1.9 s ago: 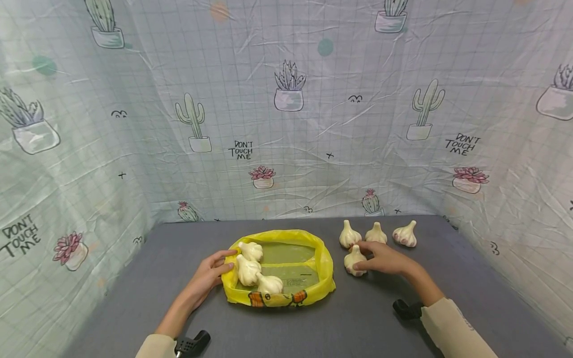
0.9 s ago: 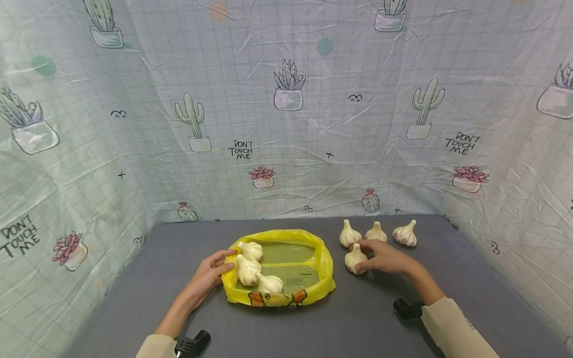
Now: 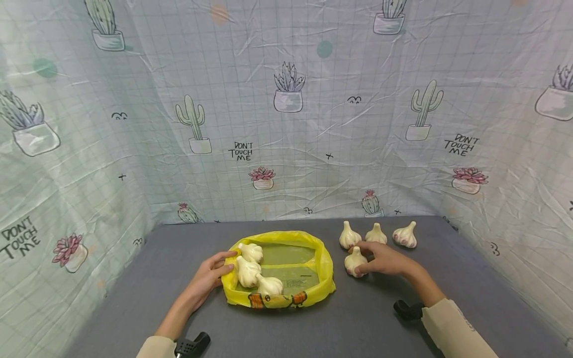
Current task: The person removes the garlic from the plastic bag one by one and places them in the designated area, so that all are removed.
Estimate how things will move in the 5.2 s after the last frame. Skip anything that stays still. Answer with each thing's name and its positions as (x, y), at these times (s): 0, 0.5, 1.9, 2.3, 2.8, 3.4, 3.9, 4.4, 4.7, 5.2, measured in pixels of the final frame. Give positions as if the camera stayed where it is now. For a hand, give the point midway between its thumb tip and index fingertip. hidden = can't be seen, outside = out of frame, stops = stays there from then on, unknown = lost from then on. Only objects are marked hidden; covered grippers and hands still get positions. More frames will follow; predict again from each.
right hand: (352, 264) (352, 263) (354, 250) (354, 248) (352, 247) (347, 247) (330, 241) (307, 239) (292, 243) (269, 265)

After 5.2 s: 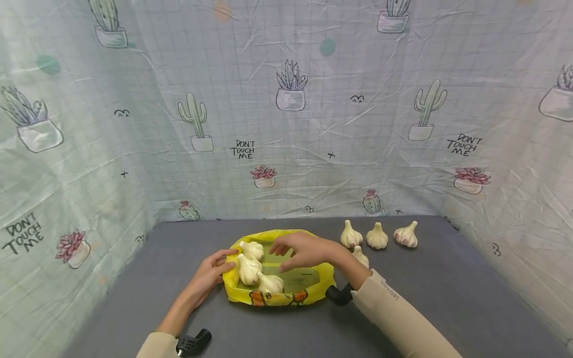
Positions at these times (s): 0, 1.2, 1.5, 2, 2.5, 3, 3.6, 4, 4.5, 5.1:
white garlic bulb: (271, 284) (271, 284) (268, 284) (269, 284) (269, 284) (269, 284) (269, 284) (270, 282) (270, 280) (273, 272)
right hand: (271, 264) (263, 286) (263, 285) (262, 285) (262, 286) (272, 285) (262, 287) (263, 285) (264, 281) (266, 270)

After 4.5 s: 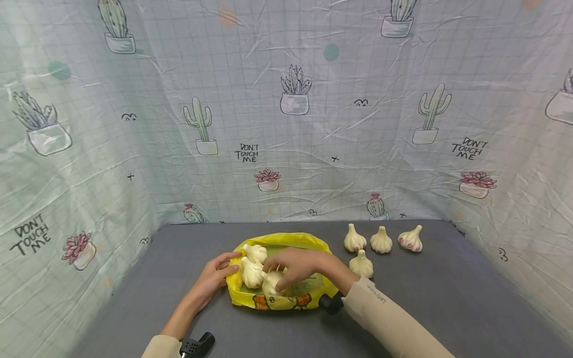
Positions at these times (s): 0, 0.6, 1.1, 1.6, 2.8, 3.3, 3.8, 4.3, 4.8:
white garlic bulb: (274, 283) (276, 275) (284, 267) (296, 259) (339, 244) (357, 243) (371, 244) (380, 242) (389, 241)
right hand: (267, 284) (269, 273) (279, 264) (290, 257) (336, 242) (355, 241) (369, 242) (379, 239) (387, 239)

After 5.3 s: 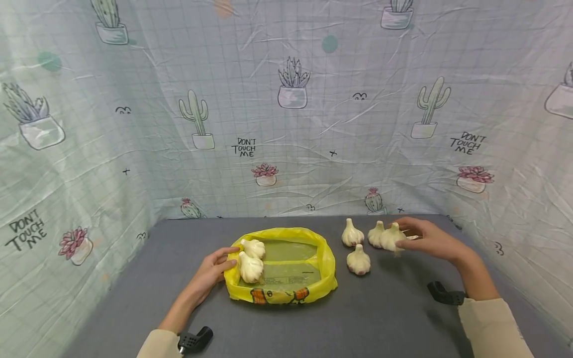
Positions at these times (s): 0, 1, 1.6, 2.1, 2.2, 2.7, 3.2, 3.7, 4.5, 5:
white garlic bulb: (393, 239) (392, 251) (390, 255) stops
right hand: (392, 235) (392, 247) (390, 249) (390, 250) (390, 251) (388, 252) (386, 253) (390, 257) (391, 259) (386, 254)

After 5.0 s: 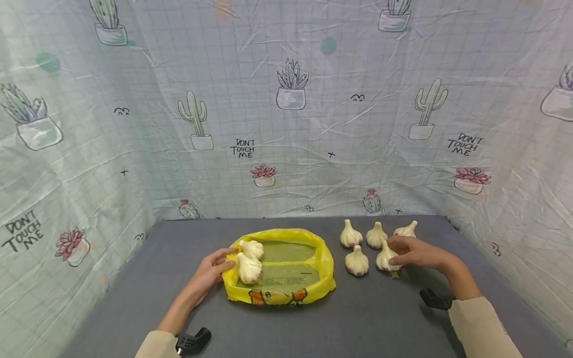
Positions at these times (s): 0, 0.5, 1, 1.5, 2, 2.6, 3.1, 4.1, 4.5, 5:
right hand: (385, 255) (385, 255) (384, 255) (385, 255) (384, 254) (384, 254) (385, 253) (385, 244) stops

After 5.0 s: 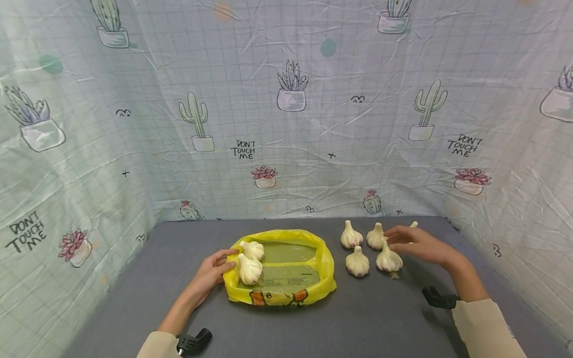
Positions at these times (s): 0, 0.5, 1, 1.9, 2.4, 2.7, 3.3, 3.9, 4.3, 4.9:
right hand: (386, 242) (384, 240) (379, 237) (368, 238) (353, 242) (338, 244) (319, 244) (301, 243) (291, 245) (275, 249)

